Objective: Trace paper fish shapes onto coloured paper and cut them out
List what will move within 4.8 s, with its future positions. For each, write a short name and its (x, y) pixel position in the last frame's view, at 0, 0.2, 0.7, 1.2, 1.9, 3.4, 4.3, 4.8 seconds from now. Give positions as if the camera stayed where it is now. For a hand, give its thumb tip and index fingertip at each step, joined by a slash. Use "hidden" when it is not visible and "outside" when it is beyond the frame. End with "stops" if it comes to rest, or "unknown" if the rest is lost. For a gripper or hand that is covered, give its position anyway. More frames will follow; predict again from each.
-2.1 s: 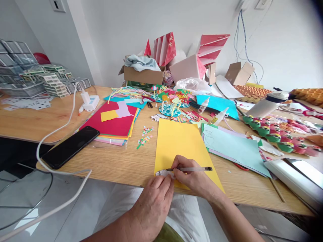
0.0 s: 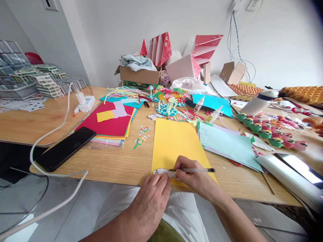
translucent pen with black tip and end: (192, 170) (194, 172) (197, 173) (199, 173) (188, 169) (198, 171) (201, 170) (202, 171)
right hand: (179, 172)/(178, 173) (180, 173)/(180, 175) (183, 175)/(183, 176) (182, 172)/(182, 173) (175, 170)/(174, 171) (184, 174)/(182, 175) (188, 172)/(185, 173) (188, 171)/(185, 172)

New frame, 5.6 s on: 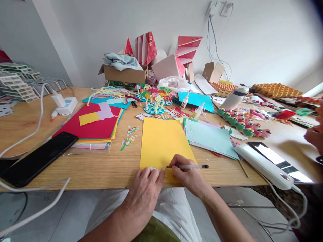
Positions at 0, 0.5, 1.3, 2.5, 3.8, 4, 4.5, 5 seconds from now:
translucent pen with black tip and end: (187, 167) (188, 167) (187, 172) (187, 175) (187, 177) (186, 179) (187, 181) (192, 185)
right hand: (176, 168)/(172, 170) (176, 168)/(173, 169) (174, 171)/(172, 173) (173, 172)/(173, 175) (173, 173)/(172, 177) (171, 175)/(170, 178) (174, 177)/(173, 180) (177, 180)/(175, 183)

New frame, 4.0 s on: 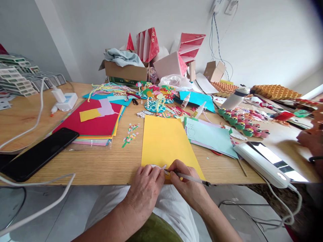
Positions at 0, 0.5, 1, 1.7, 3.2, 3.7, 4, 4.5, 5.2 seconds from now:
translucent pen with black tip and end: (187, 177) (188, 178) (193, 183) (191, 177) (196, 180) (195, 180) (193, 178) (192, 177) (190, 175)
right hand: (173, 172)/(171, 175) (175, 174)/(174, 177) (178, 178)/(176, 180) (175, 172)/(173, 175) (179, 178)/(177, 180) (178, 177)/(177, 181) (177, 176)/(175, 178) (178, 176)/(175, 178) (175, 175)/(173, 177)

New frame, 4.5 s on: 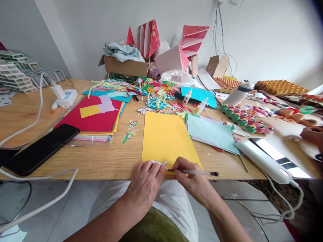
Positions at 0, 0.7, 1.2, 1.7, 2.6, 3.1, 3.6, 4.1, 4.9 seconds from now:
translucent pen with black tip and end: (193, 172) (190, 170) (186, 168) (193, 171) (188, 171) (185, 174) (187, 173) (183, 178) (191, 171)
left hand: (160, 175)/(164, 167) (158, 175)/(161, 169) (158, 176)/(161, 171) (158, 175)/(161, 171) (156, 176)/(161, 173) (154, 178)/(159, 176) (154, 179)/(159, 176) (155, 177)/(161, 174) (150, 175)/(160, 175)
right hand: (178, 172)/(176, 173) (176, 170)/(174, 172) (172, 168)/(170, 169) (179, 172)/(177, 173) (172, 168)/(170, 171) (171, 172)/(167, 173) (171, 171)/(170, 173) (169, 173)/(167, 174) (173, 171)/(171, 174)

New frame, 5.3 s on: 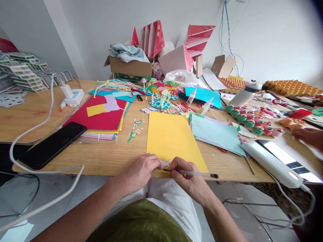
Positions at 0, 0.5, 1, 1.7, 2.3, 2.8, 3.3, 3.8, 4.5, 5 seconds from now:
translucent pen with black tip and end: (191, 173) (188, 174) (191, 172) (192, 169) (198, 173) (194, 173) (190, 170) (186, 162) (184, 164) (184, 167)
right hand: (174, 172)/(172, 174) (172, 173)/(170, 175) (175, 171)/(172, 173) (177, 168)/(174, 170) (182, 171)/(180, 173) (174, 162)/(173, 162) (172, 162)/(171, 163) (173, 168)/(169, 170) (172, 170)/(169, 172) (170, 171)/(167, 173)

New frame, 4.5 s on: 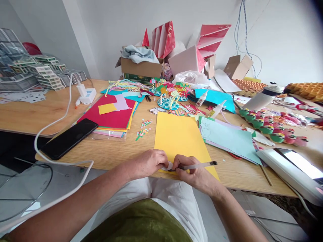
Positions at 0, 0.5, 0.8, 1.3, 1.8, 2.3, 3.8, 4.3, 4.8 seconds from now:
right hand: (179, 172)/(176, 174) (177, 173)/(174, 175) (176, 172)/(175, 175) (175, 172)/(173, 175) stops

